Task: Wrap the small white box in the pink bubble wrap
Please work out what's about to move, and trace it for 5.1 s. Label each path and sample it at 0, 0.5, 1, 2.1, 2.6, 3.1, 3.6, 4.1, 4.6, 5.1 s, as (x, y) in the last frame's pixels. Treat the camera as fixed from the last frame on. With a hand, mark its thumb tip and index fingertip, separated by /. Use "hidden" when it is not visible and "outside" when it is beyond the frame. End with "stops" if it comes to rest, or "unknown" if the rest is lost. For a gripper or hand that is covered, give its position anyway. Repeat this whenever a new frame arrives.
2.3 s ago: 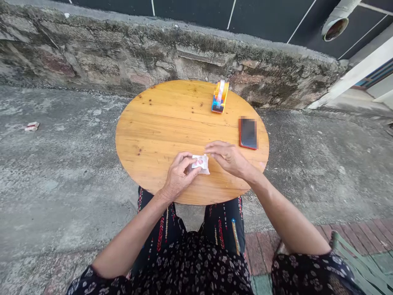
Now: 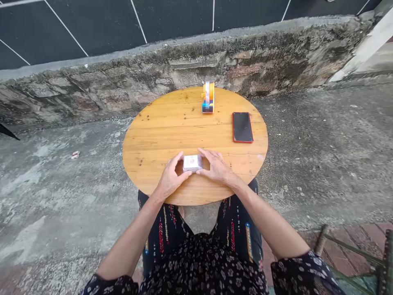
small white box: (192, 162) (193, 154) stops
pink bubble wrap: (193, 164) (194, 156) stops
left hand: (190, 170)/(183, 151) (191, 167)/(182, 145) (191, 166)/(185, 145) (180, 167)/(182, 158) (186, 165)/(187, 163) (186, 166)/(188, 161) stops
right hand: (197, 171)/(196, 147) (199, 165)/(200, 142) (200, 163)/(200, 142) (207, 165)/(205, 156) (203, 166)/(200, 164) (204, 169)/(200, 160) (204, 169)/(200, 160) (206, 167)/(204, 157) (203, 170)/(201, 161) (203, 170)/(201, 162)

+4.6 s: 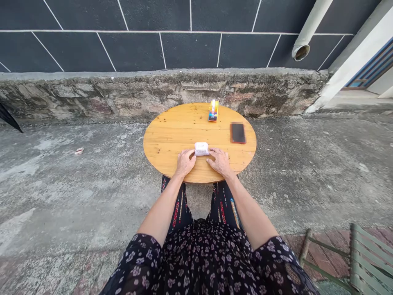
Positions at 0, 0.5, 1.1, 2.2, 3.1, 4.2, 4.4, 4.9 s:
right hand: (207, 160)/(206, 153) (208, 159)/(206, 154) (207, 158)/(207, 151) (205, 159)/(207, 144) (208, 159)/(209, 145) (208, 153)/(206, 155) (209, 155)/(207, 151) (207, 160)/(206, 149)

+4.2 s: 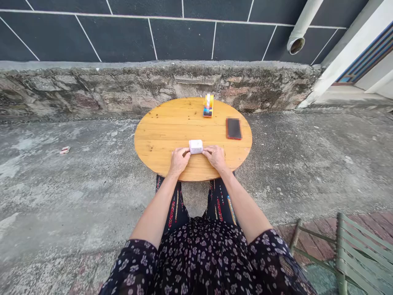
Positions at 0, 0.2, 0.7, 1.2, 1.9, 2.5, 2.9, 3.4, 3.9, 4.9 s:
left hand: (189, 153)/(191, 150) (188, 154)/(191, 150) (189, 153)/(191, 147) (185, 153)/(190, 151) (189, 154)/(192, 149) (189, 152)/(191, 150) (188, 152)/(191, 149) (187, 153)/(191, 147) (188, 153)/(189, 142) (185, 153)/(190, 149)
right hand: (203, 151)/(201, 152) (204, 152)/(202, 148) (203, 157)/(201, 146) (209, 152)/(205, 152) (204, 155)/(201, 149) (204, 153)/(201, 152) (207, 151)/(203, 149) (203, 152)/(199, 148) (204, 154)/(201, 142) (207, 152)/(203, 150)

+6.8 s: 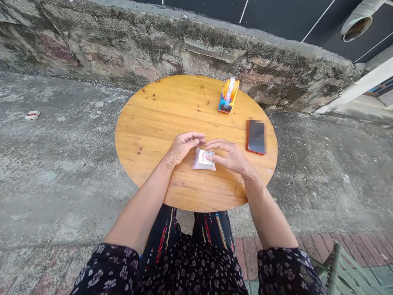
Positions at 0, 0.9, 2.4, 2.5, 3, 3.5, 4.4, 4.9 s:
left hand: (202, 140)/(204, 137) (202, 140)/(205, 137) (205, 148)/(205, 146) (205, 149)/(205, 149) (207, 150)/(206, 152) stops
right hand: (208, 157)/(205, 152) (208, 153)/(207, 155) (210, 149)/(208, 152) stops

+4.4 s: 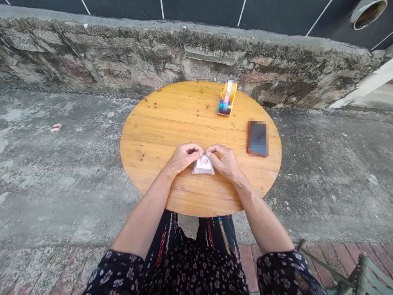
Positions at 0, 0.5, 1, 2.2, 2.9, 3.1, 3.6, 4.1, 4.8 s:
pink bubble wrap: (203, 166) (204, 165) (204, 165) (205, 165) (203, 165) (203, 163) (203, 158) (206, 155) (205, 154)
left hand: (204, 154)/(203, 155) (205, 154)/(204, 154) (203, 153)/(202, 151) (200, 167)/(199, 154) (201, 168)/(199, 153) (201, 168)/(198, 151) (200, 170)/(196, 144) (197, 173)/(198, 146) (197, 177)/(204, 154)
right hand: (208, 154)/(207, 156) (208, 153)/(207, 155) (208, 152)/(207, 155) (206, 159)/(206, 154) (206, 147)/(206, 149) (206, 144)/(207, 146) (207, 135)/(209, 137) (216, 125)/(218, 126) (212, 120)/(215, 123)

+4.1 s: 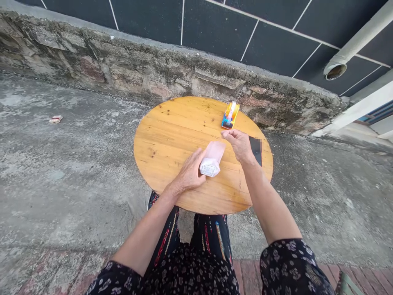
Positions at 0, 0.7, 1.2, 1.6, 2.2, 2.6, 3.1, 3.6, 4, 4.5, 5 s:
left hand: (202, 175)/(206, 150) (202, 177)/(209, 158) (200, 176)/(209, 159) (204, 175)/(209, 157) (204, 144)/(205, 138) (211, 142)/(211, 144) (209, 141)/(209, 145) (207, 142)/(207, 139) (210, 145)/(208, 146) (200, 152)/(199, 154) (190, 153)/(190, 150)
right hand: (223, 134)/(224, 136) (219, 130)/(220, 134) (216, 131)/(220, 132) (216, 133)/(219, 137) (218, 142)/(216, 144) (221, 142)/(219, 145) (226, 143)/(225, 147) (231, 152)/(229, 154) (230, 152)/(230, 149) stops

